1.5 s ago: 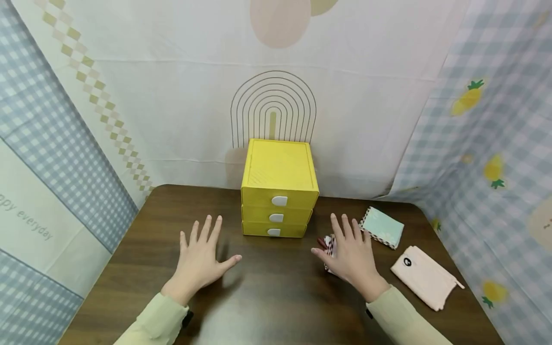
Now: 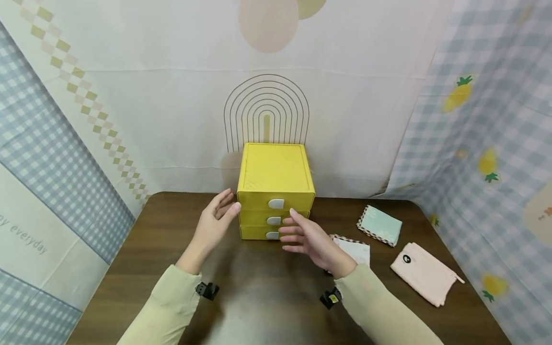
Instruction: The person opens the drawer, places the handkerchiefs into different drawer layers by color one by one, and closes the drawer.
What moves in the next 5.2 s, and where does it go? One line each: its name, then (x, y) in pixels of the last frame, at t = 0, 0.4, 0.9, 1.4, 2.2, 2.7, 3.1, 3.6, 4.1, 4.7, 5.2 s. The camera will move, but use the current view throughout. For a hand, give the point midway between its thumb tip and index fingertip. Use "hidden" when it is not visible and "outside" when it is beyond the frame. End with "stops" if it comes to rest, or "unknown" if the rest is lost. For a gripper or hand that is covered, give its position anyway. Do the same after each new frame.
yellow top drawer: (275, 202) (275, 202) (275, 202) (274, 202) (274, 211) (275, 222) (273, 223) stops
left hand: (237, 196) (243, 186) (246, 176) stops
right hand: (289, 216) (283, 210) (279, 207) (276, 204) (277, 219) (279, 240) (280, 244) (304, 262) (342, 245) (345, 243) (346, 247)

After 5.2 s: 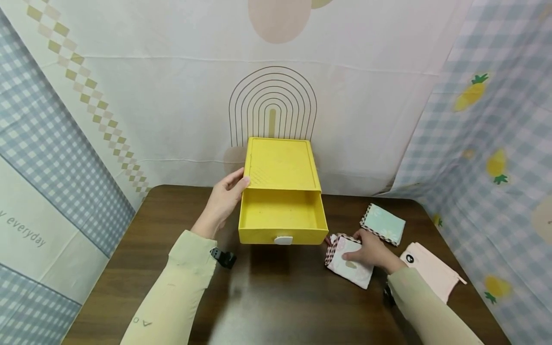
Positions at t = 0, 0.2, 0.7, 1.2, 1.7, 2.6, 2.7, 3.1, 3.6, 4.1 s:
white handkerchief with red checked trim: (349, 261) (350, 260) (351, 261) (353, 262) (365, 257) (340, 188) (327, 187) (288, 193) (277, 198) (273, 203)
right hand: (349, 246) (349, 246) (352, 247) (355, 245) (372, 245) (349, 176) (335, 176) (295, 180) (283, 189) (290, 196)

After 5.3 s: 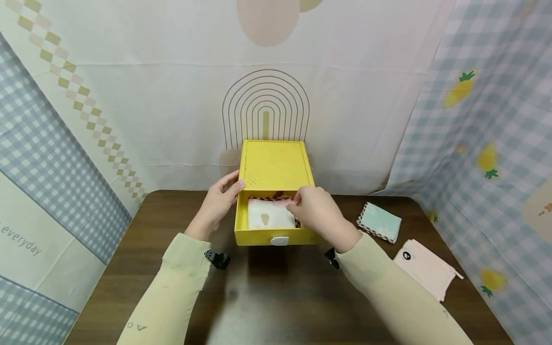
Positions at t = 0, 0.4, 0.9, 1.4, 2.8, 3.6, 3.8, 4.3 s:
yellow top drawer: (278, 233) (278, 233) (278, 233) (278, 233) (278, 232) (276, 227) (277, 225) (275, 210)
right hand: (295, 210) (294, 199) (291, 220) (282, 253) (280, 243) (280, 238) (279, 235) (277, 219)

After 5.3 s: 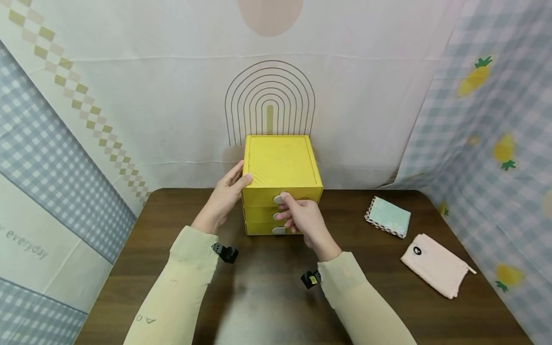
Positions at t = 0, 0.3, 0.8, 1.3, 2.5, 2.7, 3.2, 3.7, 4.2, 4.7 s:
yellow middle drawer: (273, 216) (273, 216) (273, 216) (278, 217) (277, 226) (277, 229) (278, 237) stops
right hand: (282, 201) (287, 210) (283, 218) (281, 217) (283, 234) (283, 241) (284, 256) (291, 261) (362, 249) (435, 251)

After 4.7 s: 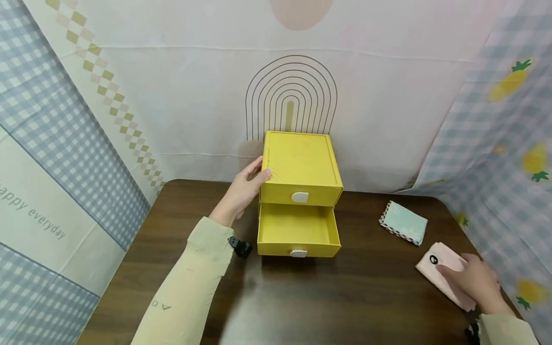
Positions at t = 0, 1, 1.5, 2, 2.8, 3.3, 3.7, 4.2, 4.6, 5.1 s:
pink handkerchief with black emblem: (447, 273) (448, 272) (443, 265) (419, 250) (364, 215) (312, 215) (301, 220) (295, 221) (297, 221) (289, 224)
right hand: (454, 261) (457, 274) (452, 260) unknown

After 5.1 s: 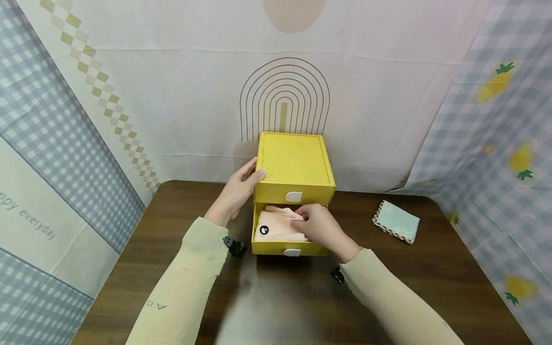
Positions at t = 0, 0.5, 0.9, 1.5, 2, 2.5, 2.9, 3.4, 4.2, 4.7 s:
right hand: (296, 224) (305, 222) (308, 219) (308, 217) (308, 218) (299, 244) (294, 261) (294, 257) (293, 255) (292, 249)

